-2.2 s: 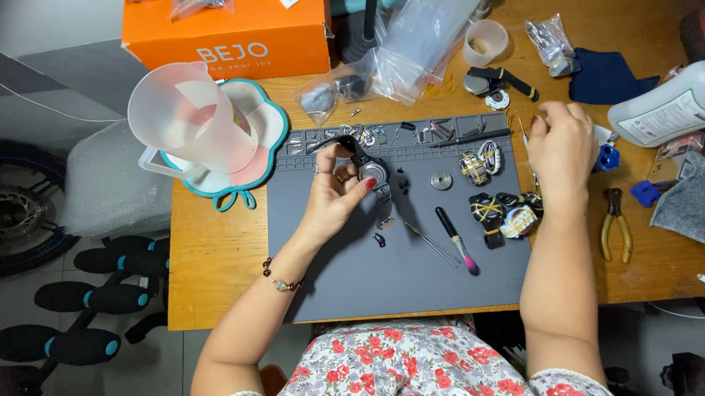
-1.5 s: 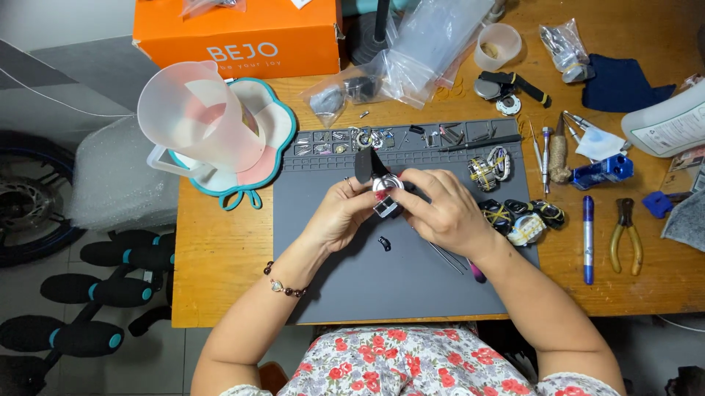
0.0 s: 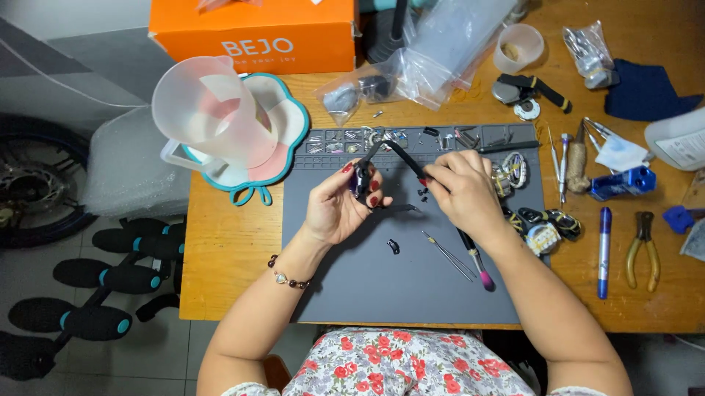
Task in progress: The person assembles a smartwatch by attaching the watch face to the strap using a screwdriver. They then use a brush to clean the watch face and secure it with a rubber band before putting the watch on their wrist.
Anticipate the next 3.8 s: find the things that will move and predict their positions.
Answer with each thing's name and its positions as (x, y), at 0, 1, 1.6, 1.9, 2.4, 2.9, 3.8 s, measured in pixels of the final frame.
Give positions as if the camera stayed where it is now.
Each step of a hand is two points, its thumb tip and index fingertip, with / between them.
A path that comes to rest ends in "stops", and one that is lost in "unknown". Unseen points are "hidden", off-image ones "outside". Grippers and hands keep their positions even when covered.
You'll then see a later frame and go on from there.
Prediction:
black smartwatch with strap: (365, 179) (403, 192) (411, 197) (412, 197) (406, 191) (404, 196) (400, 195)
tiny black watch button: hidden (449, 183) (428, 197) (424, 198) hidden hidden hidden
left hand: (351, 168)/(370, 169) (387, 191)/(405, 178) (395, 199)/(412, 184) (399, 200)/(414, 184) (393, 190)/(407, 174) (387, 190)/(406, 178) (385, 189)/(406, 177)
right hand: (430, 179)/(428, 173) (459, 180)/(450, 176) (435, 196)/(429, 192) (432, 196)/(427, 193) (426, 201)/(420, 181) (404, 218)/(414, 191) (406, 215)/(409, 189)

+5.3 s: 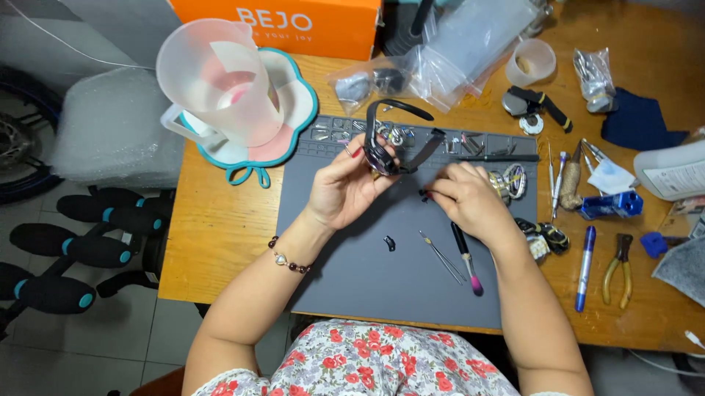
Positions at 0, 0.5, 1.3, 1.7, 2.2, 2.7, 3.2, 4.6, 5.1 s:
black smartwatch with strap: (381, 158) (376, 157) (420, 182) (423, 185) (423, 185) (424, 187) (422, 182) (429, 179) (482, 162)
tiny black watch button: (426, 192) (435, 181) (446, 191) (440, 194) (441, 194) (442, 194) hidden hidden hidden
left hand: (361, 153)/(379, 140) (360, 150)/(383, 140) (400, 183)/(418, 166) (404, 185)/(423, 170) (404, 186)/(424, 171) (405, 186)/(425, 172) (404, 184)/(422, 167) (408, 192)/(417, 170) (391, 176)/(389, 157)
right hand: (434, 195)/(431, 192) (437, 185)/(435, 183) (448, 195)/(458, 192) (440, 196)/(448, 196) (442, 195)/(447, 194) (445, 195)/(450, 193) (442, 192)/(444, 189) (431, 198)/(435, 176) (494, 178)/(491, 160)

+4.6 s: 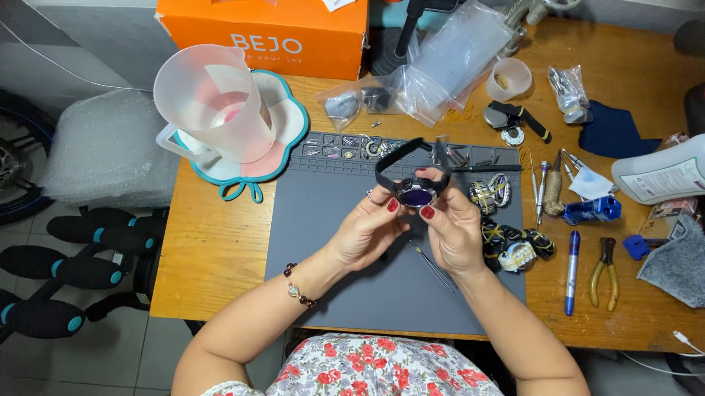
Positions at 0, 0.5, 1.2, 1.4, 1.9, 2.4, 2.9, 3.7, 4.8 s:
black smartwatch with strap: (415, 192) (465, 175) (381, 168) (361, 151) (372, 181) (390, 194) (394, 193) (401, 196) (413, 196)
tiny black watch button: hidden (409, 203) (409, 203) (409, 203) (433, 186) (459, 167) (455, 181) (441, 198) (427, 198)
left hand: (396, 205)/(404, 184) (380, 191)/(377, 173) (367, 168)/(374, 156) (345, 151)/(354, 145) (356, 174)/(375, 164) (375, 188)/(391, 177) (378, 188)/(395, 177) (387, 192)/(402, 179) (398, 199)/(408, 181)
right hand: (418, 211)/(420, 189) (477, 190)/(473, 173) (430, 187)/(427, 181) (420, 196)/(414, 194) (416, 201)/(415, 198) (467, 169)/(466, 162) (456, 184)/(465, 168) (442, 199)/(447, 194) (431, 200)/(424, 193)

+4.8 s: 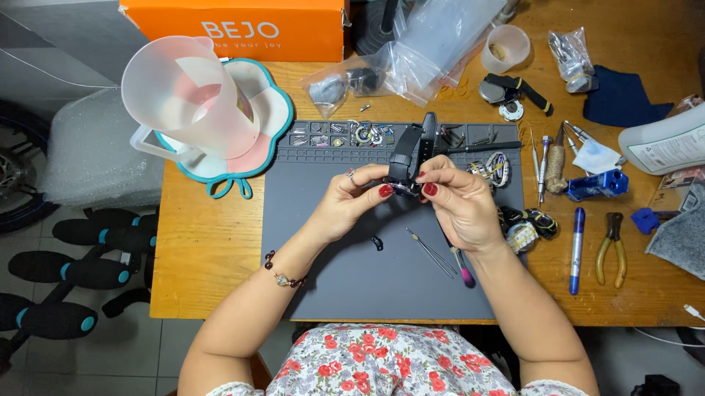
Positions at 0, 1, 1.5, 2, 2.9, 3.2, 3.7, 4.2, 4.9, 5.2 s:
black smartwatch with strap: (404, 184) (403, 184) (405, 183) (401, 182) (371, 169) (375, 162) (386, 174) (403, 189) stops
tiny black watch button: hidden hidden hidden hidden hidden (438, 184) (460, 177) (430, 196) (425, 195) hidden
left hand: (389, 188)/(399, 168) (390, 188)/(399, 170) (389, 191)/(397, 173) (389, 187)/(398, 170) (353, 170)/(366, 155) (356, 167)/(367, 151) (370, 178)/(379, 163) (387, 192)/(397, 175) (389, 194)/(399, 177) (383, 191)/(390, 181)
right hand: (424, 187)/(416, 180) (421, 189)/(419, 180) (424, 184)/(416, 175) (420, 185)/(414, 174) (415, 195)/(410, 193) (443, 187)/(446, 181) (460, 179)/(466, 172) (430, 197)/(439, 196) (424, 198)/(428, 194) (429, 189)/(425, 183)

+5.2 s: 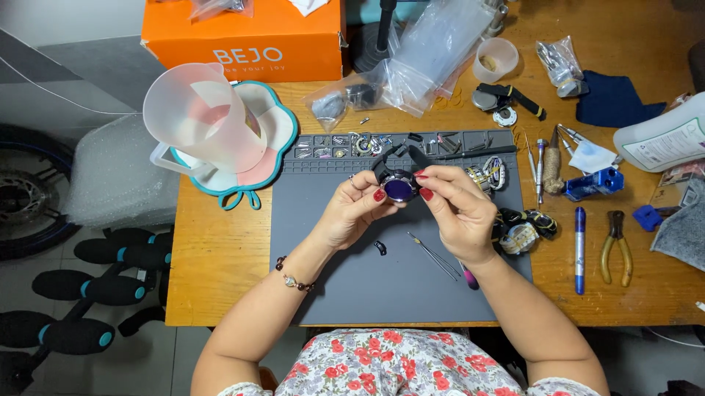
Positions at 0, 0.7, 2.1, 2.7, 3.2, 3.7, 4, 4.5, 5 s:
black smartwatch with strap: (399, 186) (399, 182) (372, 182) (381, 189) (376, 188) (381, 170) (382, 164) (381, 166) (384, 169)
twine-wrapped pointed tool: (552, 165) (552, 165) (560, 124) (423, 198) (442, 198) (455, 164) (449, 173) (460, 190) (439, 194)
left hand: (383, 194)/(389, 184) (384, 187)/(390, 184) (362, 167)/(372, 176) (373, 176)/(387, 178) (368, 171)/(381, 174) (370, 173)/(386, 160) (370, 170)/(386, 153) (368, 171)/(388, 154) (373, 172)/(392, 154)
right hand: (423, 187)/(418, 181) (420, 182)/(417, 173) (559, 137)/(566, 117) (417, 202)/(429, 187) (441, 204)/(460, 193) (453, 164)/(469, 152) (441, 177)/(456, 165) (451, 199)/(475, 191) (431, 196)/(445, 185)

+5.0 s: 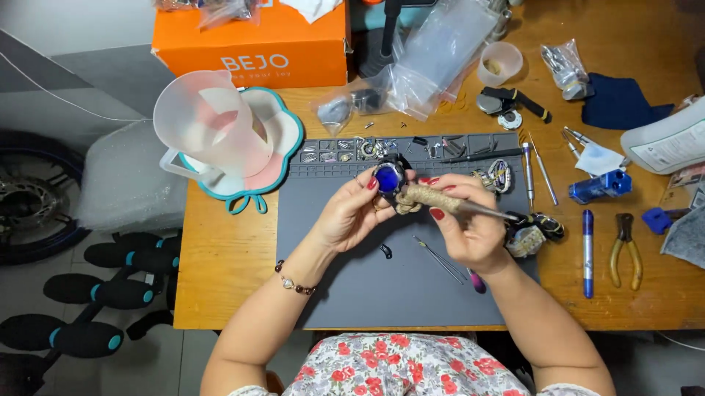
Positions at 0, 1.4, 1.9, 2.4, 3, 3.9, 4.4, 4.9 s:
black smartwatch with strap: (389, 177) (393, 188) (396, 201) (395, 207) (396, 207) (393, 205) (395, 187) (386, 194)
twine-wrapped pointed tool: (443, 202) (464, 198) (461, 215) (458, 224) (464, 219) (457, 222) (445, 200) (438, 205)
left hand: (378, 180)/(396, 162) (383, 193)/(397, 165) (385, 205)/(404, 178) (383, 210)/(404, 185) (382, 209)/(403, 186) (381, 207)/(401, 184) (384, 195)/(393, 170) (372, 188)/(390, 175)
right hand: (435, 205)/(449, 193) (422, 189)/(431, 189) (415, 203)/(423, 204) (413, 215)/(421, 214) (417, 213)/(427, 213) (410, 212)/(418, 211) (414, 187)/(414, 179) (404, 203)/(404, 192)

